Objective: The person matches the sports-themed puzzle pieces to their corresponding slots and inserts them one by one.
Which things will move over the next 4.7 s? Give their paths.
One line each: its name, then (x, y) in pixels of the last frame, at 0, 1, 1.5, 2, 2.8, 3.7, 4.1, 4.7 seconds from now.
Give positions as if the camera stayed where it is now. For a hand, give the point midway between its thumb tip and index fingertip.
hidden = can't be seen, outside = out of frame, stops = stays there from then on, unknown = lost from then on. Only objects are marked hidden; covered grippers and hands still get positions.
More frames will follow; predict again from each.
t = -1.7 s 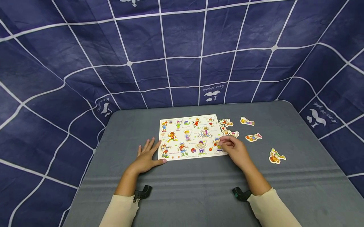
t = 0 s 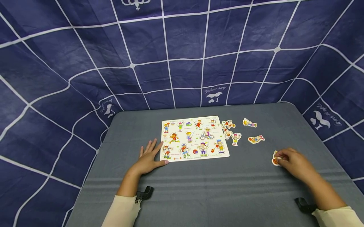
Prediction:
running child puzzle piece: (278, 158) (259, 155) (238, 150) (222, 145) (196, 139) (174, 135) stops
right hand: (277, 161) (261, 157) (240, 152) (223, 147) (194, 141) (172, 136) stops

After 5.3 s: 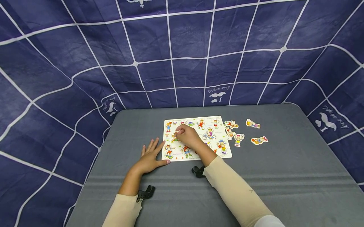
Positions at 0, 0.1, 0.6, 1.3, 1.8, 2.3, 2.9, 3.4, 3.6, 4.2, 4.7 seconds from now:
green-shirted badminton player puzzle piece: (238, 139) (238, 139) (238, 139) (238, 139) (238, 139) (238, 139) (238, 139) (238, 139) (238, 139) (236, 137) (229, 135)
right hand: (173, 134) (174, 133) (183, 131) (205, 130) (219, 131) (230, 134) (237, 140) (238, 140) (238, 140) (237, 138) (229, 135)

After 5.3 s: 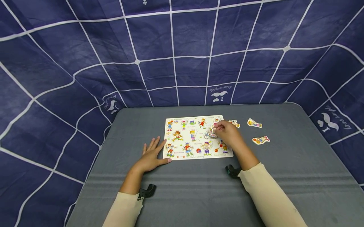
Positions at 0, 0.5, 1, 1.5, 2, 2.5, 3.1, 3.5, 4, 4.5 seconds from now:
green-shirted badminton player puzzle piece: (214, 131) (200, 126) (187, 124) (184, 123) stops
right hand: (213, 130) (198, 125) (185, 122) (182, 124) (182, 125) (181, 126) (188, 116) (194, 117) (209, 119) (223, 123)

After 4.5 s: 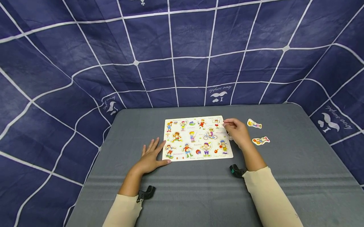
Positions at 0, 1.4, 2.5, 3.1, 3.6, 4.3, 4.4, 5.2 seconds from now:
red-and-white athlete puzzle piece: hidden (231, 133) (231, 131) (231, 130) (228, 127) (218, 122) stops
right hand: (223, 123) (230, 133) (233, 128) (233, 130) (230, 127) (218, 123) stops

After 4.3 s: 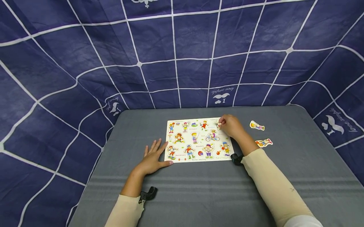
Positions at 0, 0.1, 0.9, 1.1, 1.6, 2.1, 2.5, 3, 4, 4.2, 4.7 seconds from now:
basketball player puzzle piece: (264, 143) (264, 143) (264, 143) (264, 143) (264, 143) (264, 143) (264, 143) (264, 143) (255, 139) (251, 137) (235, 133)
right hand: (220, 124) (219, 124) (218, 125) (220, 122) (232, 120) (250, 125) (260, 132) (265, 143) (256, 141) (251, 140) (234, 137)

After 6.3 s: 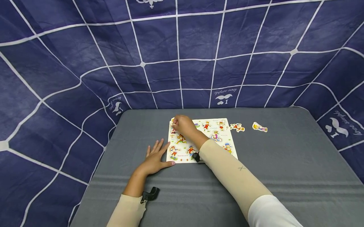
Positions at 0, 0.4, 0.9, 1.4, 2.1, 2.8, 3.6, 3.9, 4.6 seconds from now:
right hand: (171, 126) (170, 129) (170, 129) (170, 128) (181, 121) (206, 118) (232, 123) (237, 126) (239, 127)

